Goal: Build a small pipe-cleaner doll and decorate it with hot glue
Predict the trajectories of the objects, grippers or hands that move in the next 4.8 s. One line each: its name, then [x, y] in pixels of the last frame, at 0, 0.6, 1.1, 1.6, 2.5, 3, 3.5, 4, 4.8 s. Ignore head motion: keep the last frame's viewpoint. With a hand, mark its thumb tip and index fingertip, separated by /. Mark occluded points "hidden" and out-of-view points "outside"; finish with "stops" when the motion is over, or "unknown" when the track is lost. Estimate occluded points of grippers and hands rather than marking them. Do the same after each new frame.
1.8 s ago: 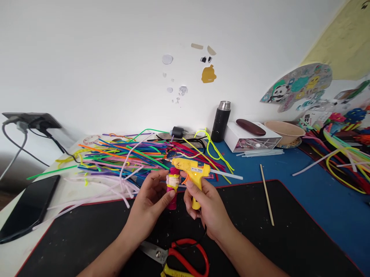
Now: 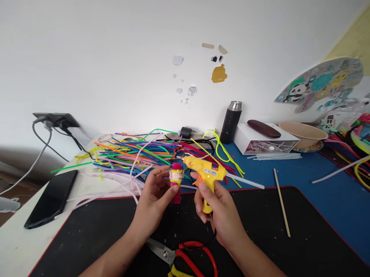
yellow hot glue gun: [207, 172] [199, 178] [199, 179] [199, 179] [200, 179] [199, 180] [199, 179] [200, 179] [204, 179]
right hand: [199, 179]/[191, 178] [193, 186]/[186, 193] [193, 188]/[192, 205] [194, 189]/[197, 210] [193, 189]/[196, 208] [193, 189]/[199, 211] [193, 189]/[199, 211] [194, 189]/[199, 209] [196, 188]/[190, 196]

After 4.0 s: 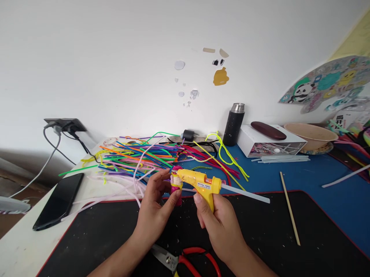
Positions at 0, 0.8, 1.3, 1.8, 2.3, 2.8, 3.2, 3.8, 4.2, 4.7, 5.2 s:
yellow hot glue gun: [202, 183] [206, 183] [212, 178] [215, 176] [213, 174] [208, 176] stops
magenta and yellow pipe-cleaner doll: [176, 184] [178, 184] [178, 184] [178, 184] [183, 189] stops
left hand: [179, 189]/[169, 172] [179, 189]/[170, 174] [180, 190]/[171, 175] [180, 189]/[172, 174] [184, 195]/[177, 179] stops
right hand: [196, 193]/[201, 214] [198, 192]/[192, 200] [203, 186]/[196, 192] [205, 183]/[196, 184] [208, 180]/[195, 176] [204, 182]/[191, 179] [202, 183]/[190, 180] [202, 183]/[190, 183] [202, 184]/[190, 184] stops

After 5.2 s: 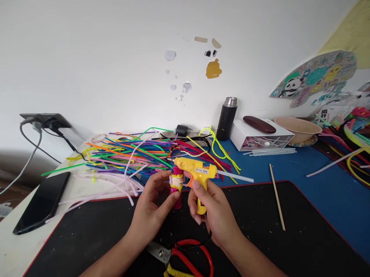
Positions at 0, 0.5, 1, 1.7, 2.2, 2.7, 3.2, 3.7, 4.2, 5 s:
right hand: [193, 177]/[184, 181] [192, 178]/[184, 183] [192, 178]/[186, 187] [192, 179]/[185, 186] [192, 178]/[188, 190] [191, 178]/[189, 191] [192, 178]/[187, 189] stops

